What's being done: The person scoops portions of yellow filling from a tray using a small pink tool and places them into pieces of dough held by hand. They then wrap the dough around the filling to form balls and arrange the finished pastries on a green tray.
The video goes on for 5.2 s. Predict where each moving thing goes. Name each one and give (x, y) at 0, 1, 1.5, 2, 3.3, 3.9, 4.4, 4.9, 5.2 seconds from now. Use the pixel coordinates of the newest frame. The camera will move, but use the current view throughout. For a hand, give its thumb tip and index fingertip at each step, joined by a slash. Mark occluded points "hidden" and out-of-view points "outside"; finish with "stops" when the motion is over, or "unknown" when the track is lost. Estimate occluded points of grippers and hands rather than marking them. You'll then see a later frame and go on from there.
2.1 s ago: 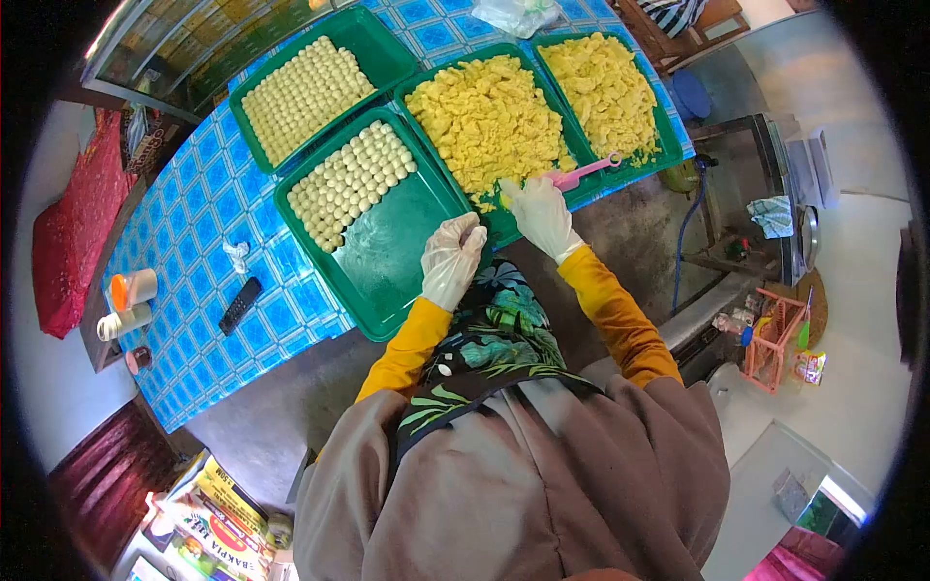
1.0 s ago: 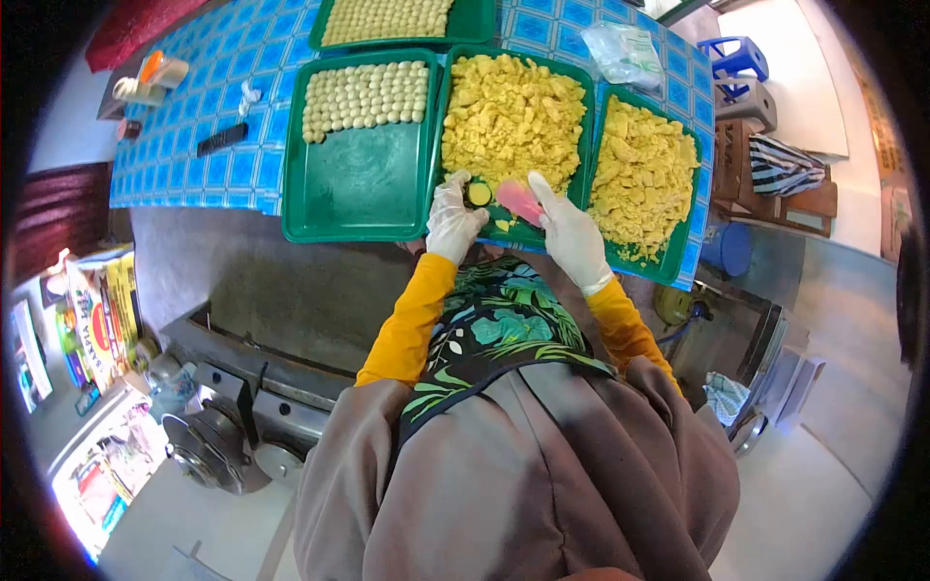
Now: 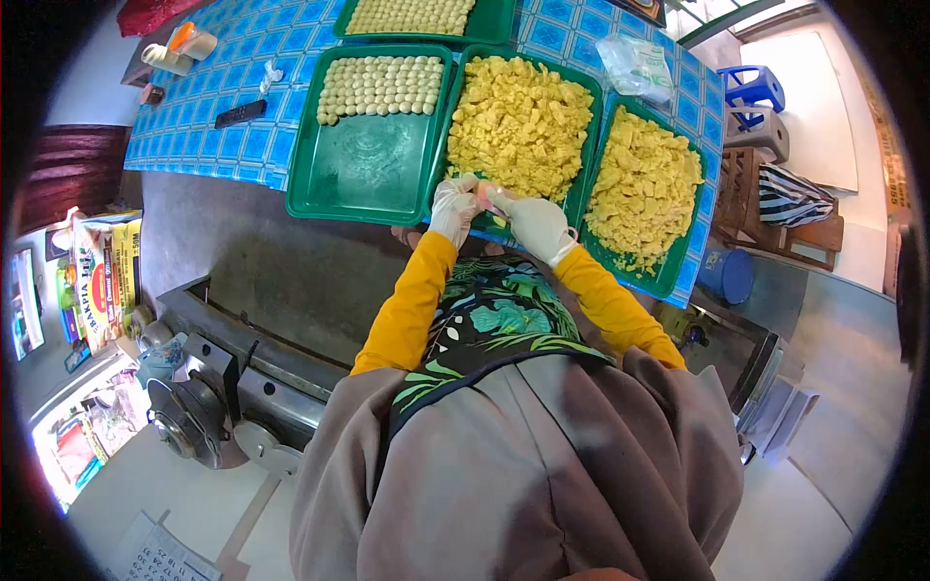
pink plastic knife: (487, 198) (556, 230) (556, 230) (556, 230) (532, 213) (479, 184) (486, 181) (523, 213) (504, 196)
small green round mold: hidden hidden (477, 193) (380, 184) hidden hidden hidden (489, 179) (490, 179)
yellow filling disc: hidden hidden hidden (468, 189) (416, 128) stops
left hand: (481, 201)/(473, 190) (484, 201)/(479, 182) (476, 197)/(468, 170) (395, 182)/(379, 163) (495, 184)/(497, 160) (485, 185)/(470, 162) (487, 191)/(477, 162) (509, 210)/(496, 206) (501, 186)/(497, 187)
right hand: (512, 210)/(490, 195) (486, 190)/(489, 186) (486, 182)/(492, 180) (459, 184)/(472, 176) (539, 213)/(538, 204) (493, 194)/(482, 170) (498, 192)/(492, 179) (527, 216)/(529, 213) (508, 202)/(502, 192)

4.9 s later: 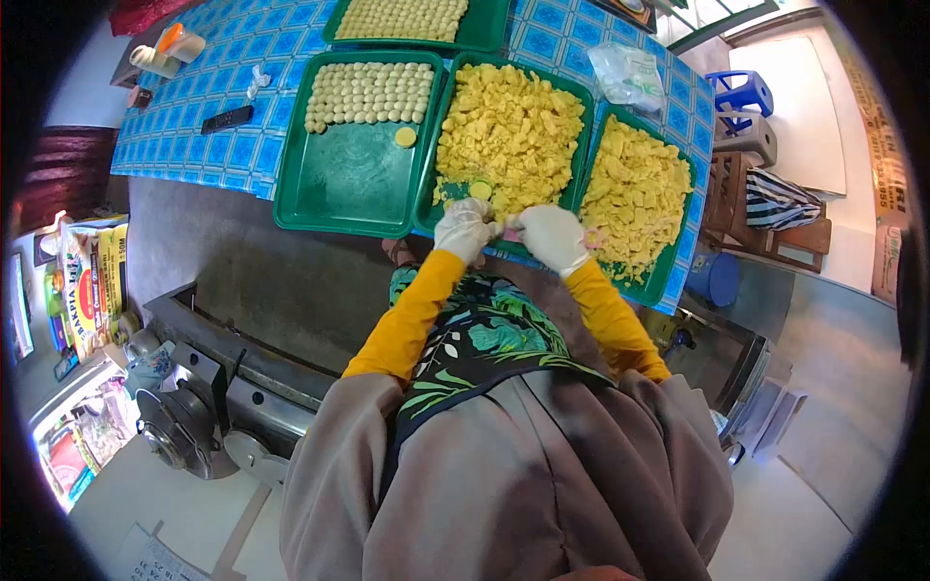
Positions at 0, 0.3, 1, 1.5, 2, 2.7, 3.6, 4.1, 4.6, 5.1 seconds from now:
pink plastic knife: (513, 224) (493, 206) (477, 198) (507, 204) (478, 195) (496, 210) (496, 199) (465, 201) (498, 228) (486, 221)
left hand: (499, 222)/(486, 217) (492, 198)/(487, 198) (469, 196)/(460, 175) (478, 187)/(466, 184) (480, 196)/(472, 178) (481, 210)/(462, 187) (481, 199)/(470, 181) (481, 201)/(475, 189) (480, 204)/(476, 183) (480, 200)/(465, 191)
right hand: (517, 228)/(519, 225) (498, 213)/(493, 203) (493, 208)/(483, 190) (518, 208)/(510, 188) (490, 199)/(480, 180) (507, 211)/(497, 188) (515, 211)/(498, 187) (484, 209)/(471, 184) (518, 226)/(498, 207) (480, 195)/(478, 191)

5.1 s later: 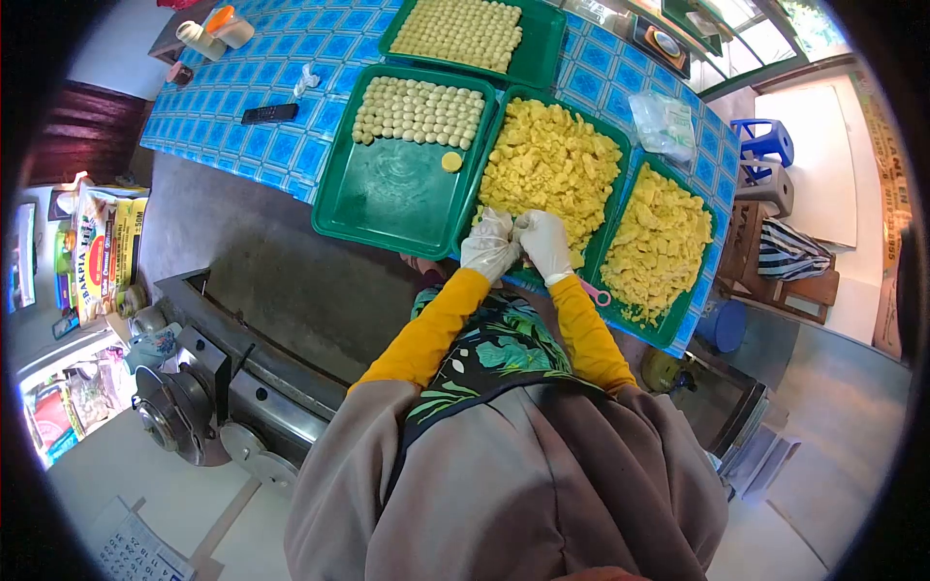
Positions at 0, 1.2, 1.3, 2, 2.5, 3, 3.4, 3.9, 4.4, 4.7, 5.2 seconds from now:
pink plastic knife: (587, 288) (587, 288) (587, 288) (587, 288) (557, 268) (515, 224) (559, 270) (545, 254) (543, 242) (545, 227) (526, 227)
yellow filling disc: hidden (510, 188) (475, 165) (452, 160) stops
left hand: (518, 234)/(504, 223) (507, 243)/(496, 219) (512, 241)/(499, 218) (515, 230)/(506, 204) (525, 218)/(523, 212) (510, 228)/(502, 203) (514, 247)/(509, 236) (527, 223)/(521, 217) (517, 227)/(511, 211) (516, 218)/(514, 216) (511, 221)/(506, 212)
right hand: (517, 228)/(515, 223) (503, 189)/(511, 177) (469, 161)/(476, 149) (551, 225)/(564, 220) (570, 277)/(568, 259) (527, 242)/(523, 229) (567, 264)/(569, 269) (559, 253)/(554, 251) (554, 248)/(548, 236) (560, 243)/(549, 217) (541, 242)/(532, 219)

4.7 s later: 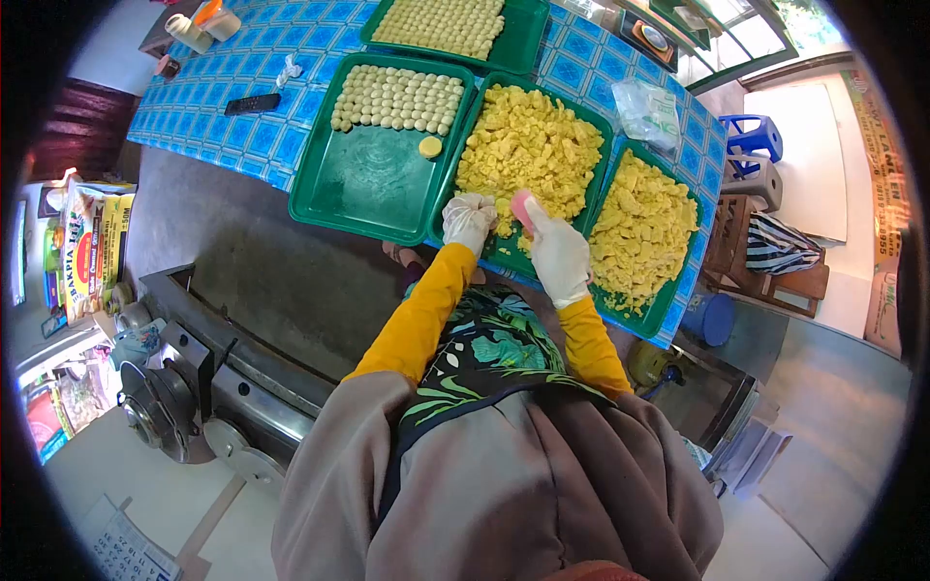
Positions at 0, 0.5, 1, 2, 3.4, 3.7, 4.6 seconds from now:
pink plastic knife: (523, 211) (505, 213) (494, 211) (566, 248) (528, 240) (504, 212) (518, 239)
left hand: (494, 203)/(492, 202) (490, 207)/(485, 198) (496, 210)/(489, 187) (494, 229)/(486, 193) (503, 209)/(492, 195) (498, 228)/(488, 193) (501, 216)/(496, 197)
right hand: (538, 226)/(526, 200) (520, 228)/(510, 204) (514, 225)/(504, 198) (497, 214)/(499, 204) (546, 243)/(549, 233) (515, 227)/(510, 193) (526, 228)/(525, 222)

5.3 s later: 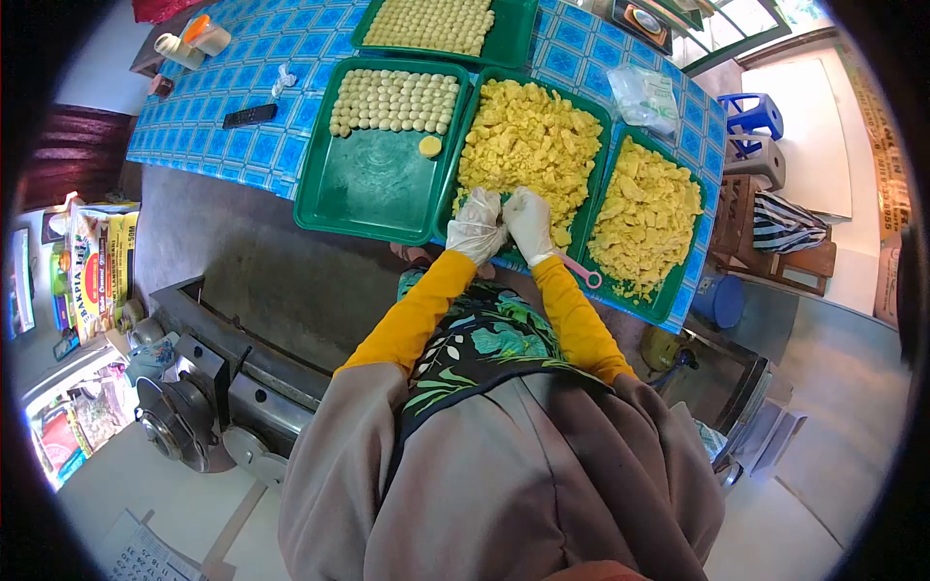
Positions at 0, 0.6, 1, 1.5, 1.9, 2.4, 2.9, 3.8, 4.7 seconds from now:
pink plastic knife: (573, 266) (573, 266) (573, 266) (573, 266) (573, 266) (543, 245) (537, 221) (522, 235) (514, 237)
small green round mold: (504, 205) (480, 210) hidden hidden hidden hidden (510, 206) (508, 202) (493, 207)
yellow filling disc: hidden (490, 176) (421, 148) (425, 145) (428, 143) stops
left hand: (505, 219)/(495, 202) (482, 218)/(466, 195) (489, 217)/(475, 195) (492, 219)/(477, 196) (495, 218)/(477, 200) (521, 188)/(518, 160) (506, 209)/(502, 190) (496, 215)/(492, 182) (504, 230)/(495, 224)
right hand: (505, 202)/(509, 203) (486, 176)/(488, 159) (420, 146)/(415, 135) (422, 147)/(420, 144) (423, 152)/(423, 145) (554, 226)/(562, 225) (549, 233)/(544, 204) (537, 236)/(526, 219) (522, 235)/(511, 220)

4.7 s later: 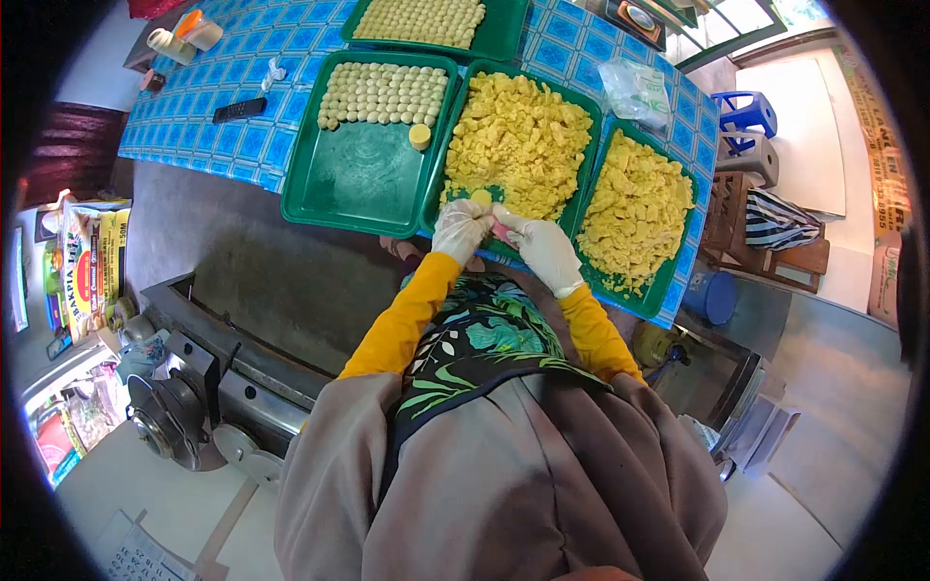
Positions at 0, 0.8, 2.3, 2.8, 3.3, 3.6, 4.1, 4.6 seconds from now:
pink plastic knife: (501, 229) (483, 202) (505, 231) (505, 231) (505, 231) (505, 231) (505, 231) (517, 228)
yellow filling disc: (481, 199) hidden hidden hidden (496, 183) (464, 175) (413, 165) (413, 165)
left hand: (491, 222)/(482, 216) (484, 204)/(470, 188) (484, 207)/(473, 192) (474, 201)/(465, 181) (470, 203)/(458, 180) (479, 210)/(467, 203) (481, 191)/(465, 166) (478, 184)/(472, 176)
right hand: (510, 227)/(499, 211) (499, 212)/(483, 187) (479, 203)/(482, 198) (487, 189)/(492, 190) (485, 179)/(493, 166) (398, 165)/(396, 160) (501, 134)/(502, 118) (532, 233)/(534, 221)

